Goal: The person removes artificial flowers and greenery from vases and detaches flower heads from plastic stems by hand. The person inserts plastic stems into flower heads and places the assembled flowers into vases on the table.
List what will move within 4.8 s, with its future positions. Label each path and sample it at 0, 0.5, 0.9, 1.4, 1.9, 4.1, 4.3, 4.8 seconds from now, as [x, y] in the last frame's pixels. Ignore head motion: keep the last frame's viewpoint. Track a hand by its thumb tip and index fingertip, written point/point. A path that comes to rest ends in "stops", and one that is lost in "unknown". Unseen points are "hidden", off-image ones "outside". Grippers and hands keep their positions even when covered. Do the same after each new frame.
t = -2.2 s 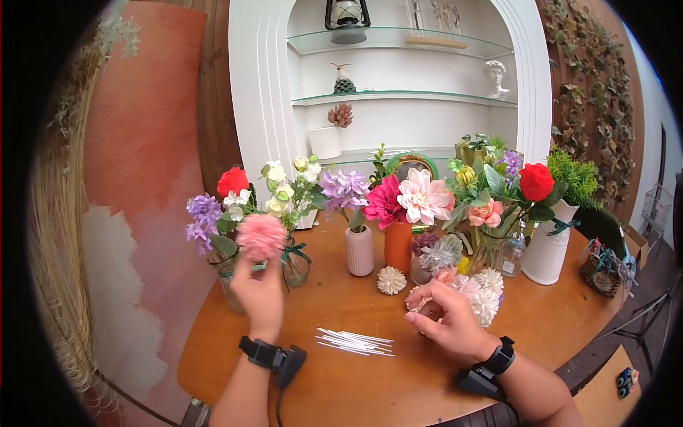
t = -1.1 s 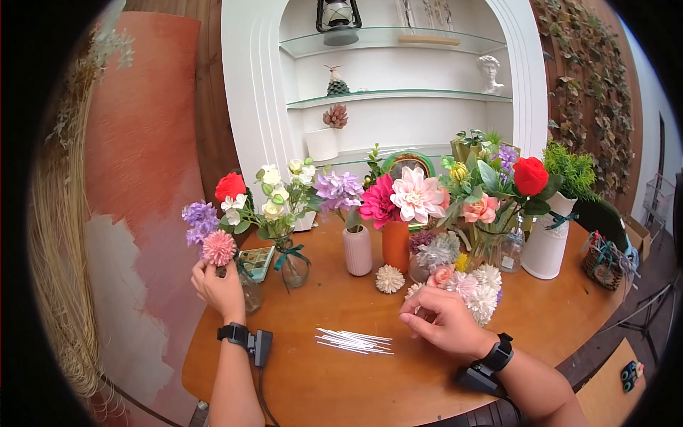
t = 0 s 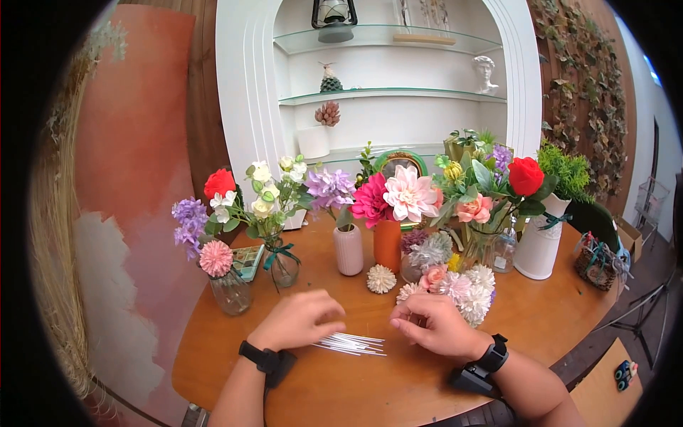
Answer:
pale blush pompom flower head: [409, 294] [409, 294] [409, 294] [409, 294] [409, 294] [409, 294] [409, 294] [358, 322]
white plastic stem: hidden [360, 352] [365, 343] [372, 325] [373, 324] [410, 295] [408, 301] [385, 311]
left hand: [336, 323]/[335, 313] [342, 341]/[341, 336] [343, 336]/[342, 332] [347, 319]/[345, 316] [348, 321]/[346, 318] [347, 315]/[344, 313] [347, 315]/[344, 313] [349, 334]/[358, 316]
right hand: [397, 322]/[397, 319] [402, 314]/[403, 312] [401, 317]/[401, 314] [394, 336]/[398, 332] [395, 334]/[400, 330] [415, 296]/[424, 310] [411, 300]/[421, 311] [401, 313]/[410, 320]

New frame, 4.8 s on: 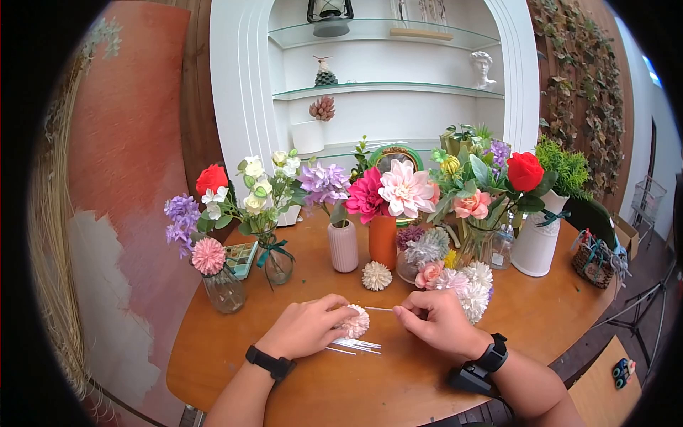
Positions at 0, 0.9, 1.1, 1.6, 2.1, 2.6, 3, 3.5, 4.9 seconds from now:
pale blush pompom flower head: [353, 321] [343, 319] [342, 319] [339, 308] [331, 278] [341, 289] [345, 294] stops
white plastic stem: [381, 310] [377, 312] [384, 318] [391, 320] [394, 317] [396, 319] [387, 298] [384, 304] [379, 306]
left hand: [344, 333]/[353, 314] [342, 329]/[345, 312] [338, 328]/[346, 310] [329, 315]/[350, 291] [334, 301]/[331, 263] [338, 294]/[338, 275] [341, 299]/[341, 282] stops
right hand: [397, 311]/[406, 318] [399, 307]/[402, 309] [400, 305]/[402, 306] [401, 306]/[403, 306] [404, 307]/[408, 305] [405, 308]/[406, 306] [410, 301]/[412, 298] [406, 313]/[407, 310] [404, 315]/[405, 311]

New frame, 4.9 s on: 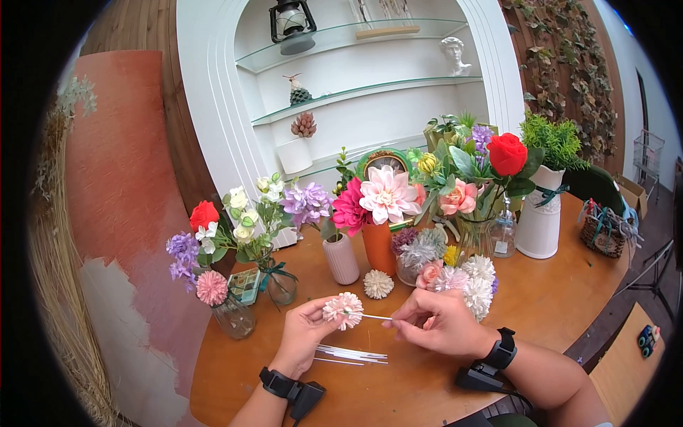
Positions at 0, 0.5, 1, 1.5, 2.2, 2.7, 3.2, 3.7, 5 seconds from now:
pale blush pompom flower head: [344, 311] [344, 310] [342, 307] [341, 306] [341, 307] [341, 308] [342, 308] [344, 309] [251, 238]
left hand: [342, 317]/[340, 297] [345, 318]/[340, 295] [338, 313]/[332, 296] [338, 314]/[331, 295] [339, 316]/[332, 296] [339, 318]/[332, 297] [340, 319]/[333, 297] [340, 317]/[336, 297] [247, 251]/[252, 238]
right hand: [399, 324]/[399, 320] [396, 337]/[385, 330] stops

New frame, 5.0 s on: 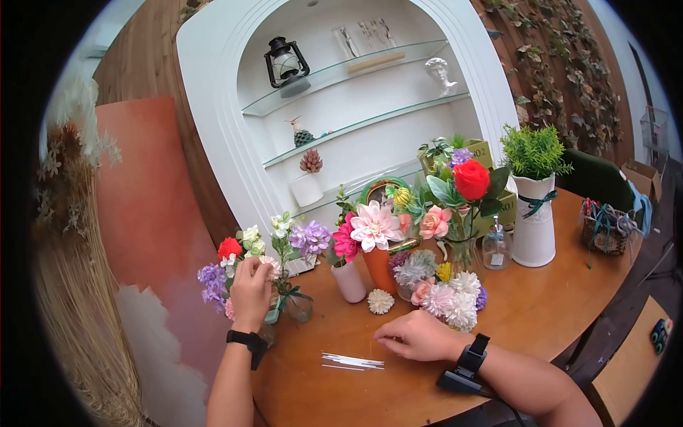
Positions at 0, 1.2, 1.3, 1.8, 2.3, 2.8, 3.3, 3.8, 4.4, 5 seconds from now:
pale blush pompom flower head: [267, 268] [278, 273] [278, 273] stops
cream pompom flower head: [380, 301] [380, 301] [380, 301] [380, 301] [380, 301] [381, 302] [367, 313] [339, 306] [333, 315] [359, 336]
left hand: [264, 278]/[267, 268] [271, 282]/[272, 278] [270, 281]/[272, 276] [275, 285]/[275, 282] [309, 298]/[310, 290] [373, 320]/[382, 297] [370, 324]/[367, 308] [335, 313]/[333, 295] [326, 318]/[324, 305] [350, 339]/[352, 326]
right hand: [383, 343]/[379, 338] [385, 346]/[382, 343] [385, 346]/[382, 343] [386, 346]/[384, 344] [386, 348]/[383, 346] [385, 356]/[386, 353] [390, 363]/[389, 362] [392, 383]/[373, 367] [403, 358]/[399, 351] [397, 359]/[394, 352]

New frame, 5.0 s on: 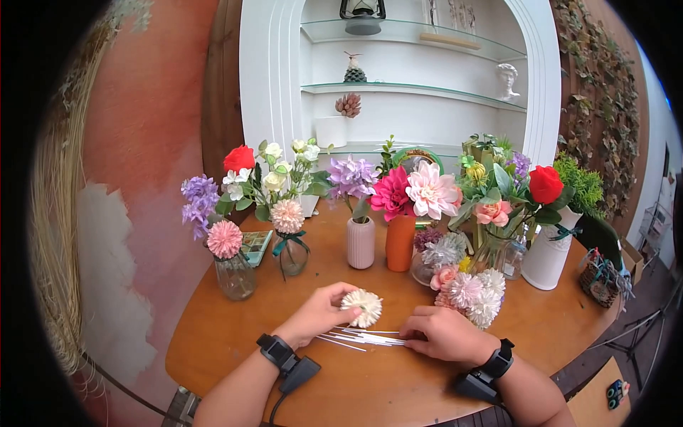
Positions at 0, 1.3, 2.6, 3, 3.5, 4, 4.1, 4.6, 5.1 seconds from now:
cream pompom flower head: [361, 309] [363, 295] [364, 296] [365, 297] [365, 297] [366, 299] [365, 298] [360, 292] [359, 290]
white plastic stem: [381, 332] [382, 330] [386, 317] [387, 318] [386, 318] [384, 319] [383, 318] [378, 313] [379, 313]
left hand: [361, 311]/[362, 296] [356, 300]/[352, 284] [364, 307]/[368, 289] [363, 309]/[369, 291] [362, 310]/[368, 292] [365, 313]/[371, 294] [363, 312]/[370, 294] [358, 305]/[362, 283] [357, 301]/[359, 280]
right hand: [412, 345]/[409, 337] [413, 332]/[414, 327] [407, 341]/[395, 336] [407, 342]/[395, 337] [407, 342]/[395, 337] [405, 341]/[393, 334] [404, 339]/[392, 333] stops

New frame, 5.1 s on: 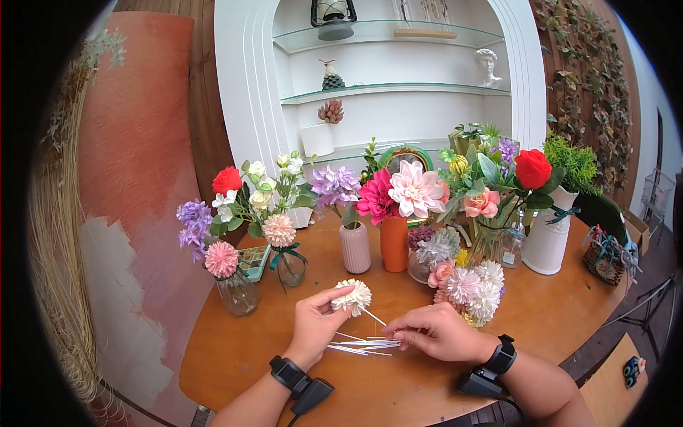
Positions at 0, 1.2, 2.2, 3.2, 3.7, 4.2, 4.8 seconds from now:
cream pompom flower head: [351, 297] [354, 300] [359, 301] [356, 294] [355, 294] [340, 287] [204, 251]
white plastic stem: [375, 317] [375, 318] [378, 319] [382, 313] [383, 316] [368, 311] [243, 243]
left hand: [353, 307]/[353, 286] [354, 309]/[355, 289] [358, 311]/[359, 292] [354, 303]/[348, 278] [349, 304]/[346, 282] [333, 293]/[330, 278] [204, 263]/[197, 252]
right hand: [398, 337]/[388, 331] [398, 338]/[387, 331] [398, 339]/[388, 332] [401, 327]/[400, 320] [401, 329]/[401, 322] [401, 328]/[404, 322] [404, 332]/[405, 328]

